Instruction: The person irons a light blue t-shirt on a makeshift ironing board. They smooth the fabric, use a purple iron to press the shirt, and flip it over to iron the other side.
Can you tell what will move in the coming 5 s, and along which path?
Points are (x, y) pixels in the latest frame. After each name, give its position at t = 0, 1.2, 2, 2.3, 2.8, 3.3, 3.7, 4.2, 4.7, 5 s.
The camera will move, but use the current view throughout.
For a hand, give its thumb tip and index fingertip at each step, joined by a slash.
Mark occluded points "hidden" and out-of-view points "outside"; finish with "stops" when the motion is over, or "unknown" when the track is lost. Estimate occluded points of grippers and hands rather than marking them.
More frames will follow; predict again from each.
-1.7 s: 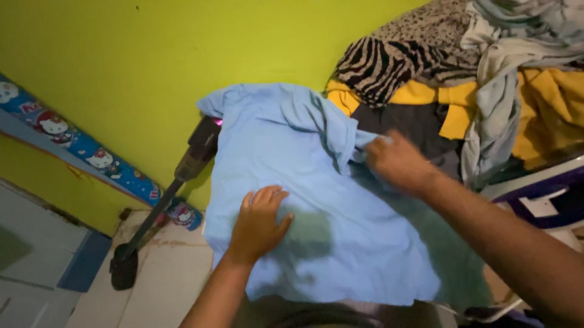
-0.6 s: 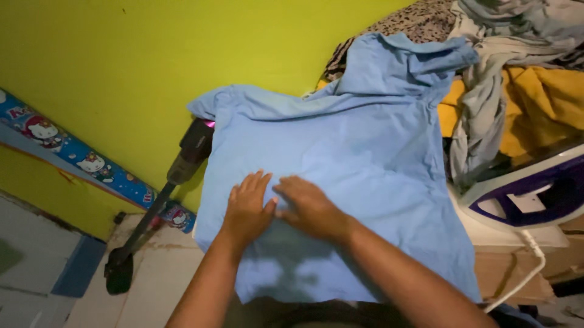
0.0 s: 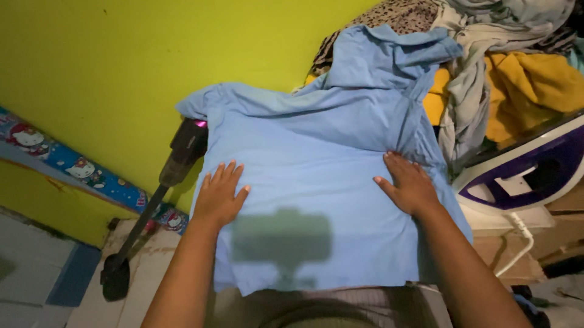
light blue t-shirt: (324, 173) (328, 163) (328, 163) (328, 163) (328, 163) (328, 163) (328, 163) (328, 163) (328, 163) (325, 157)
purple and white iron: (525, 173) (397, 186) (242, 197) (241, 198) (243, 179) (243, 179) (248, 186) (249, 193) (258, 177) (272, 179)
left hand: (247, 188)/(239, 166) (214, 236)/(213, 229) (218, 238)/(212, 236) (218, 240)/(212, 239) (217, 240)/(211, 239) (218, 241)/(211, 239) (217, 241)/(211, 240) (216, 241)/(210, 240) (205, 216)/(199, 203) (222, 189)/(209, 169)
right hand: (378, 180)/(388, 156) (391, 189)/(418, 168) (229, 193)/(255, 173) (229, 194)/(255, 173) (223, 171)/(252, 158) (229, 173)/(256, 155) (238, 183)/(260, 162) (235, 189)/(262, 172) (237, 167)/(265, 156) (250, 174)/(278, 161)

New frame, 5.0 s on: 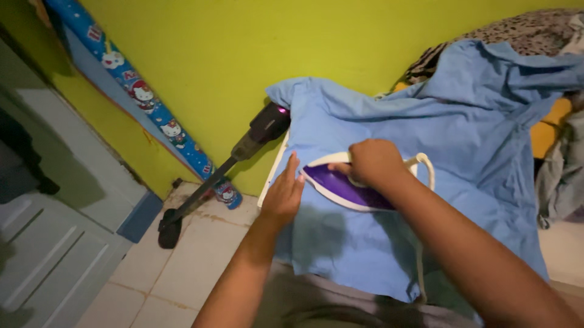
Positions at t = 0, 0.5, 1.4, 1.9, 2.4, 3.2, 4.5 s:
light blue t-shirt: (412, 173) (407, 173) (401, 175) stops
purple and white iron: (359, 181) (397, 193) (388, 204) (377, 193) (366, 196) (428, 189) (448, 228)
left hand: (299, 177)/(290, 155) (301, 185)/(299, 168) (305, 185)/(310, 165) (307, 179)/(308, 165) (306, 176)/(308, 164) (316, 186)/(307, 162) (362, 199)/(362, 175)
right hand: (331, 171)/(360, 164) (378, 177)/(408, 176) (368, 199)/(390, 184) (355, 187)/(382, 177) (345, 191)/(367, 176) (397, 170)/(429, 173) (421, 208)/(460, 208)

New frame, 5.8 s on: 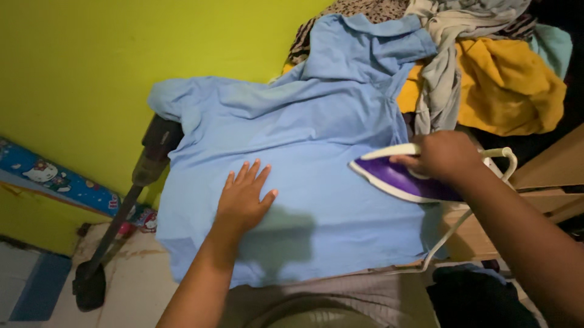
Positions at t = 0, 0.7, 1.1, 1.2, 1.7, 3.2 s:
purple and white iron: (418, 173) (331, 167) (343, 191) (366, 181) (355, 189) (341, 197)
left hand: (274, 193)/(266, 166) (267, 184)/(257, 163) (267, 184)/(255, 163) (268, 184)/(255, 163) (266, 183)/(256, 163) (263, 180)/(252, 161)
right hand: (394, 165)/(423, 156) (305, 162)/(336, 151) (321, 188)/(350, 171) (340, 174)/(369, 164) (330, 186)/(359, 170) (316, 191)/(347, 177)

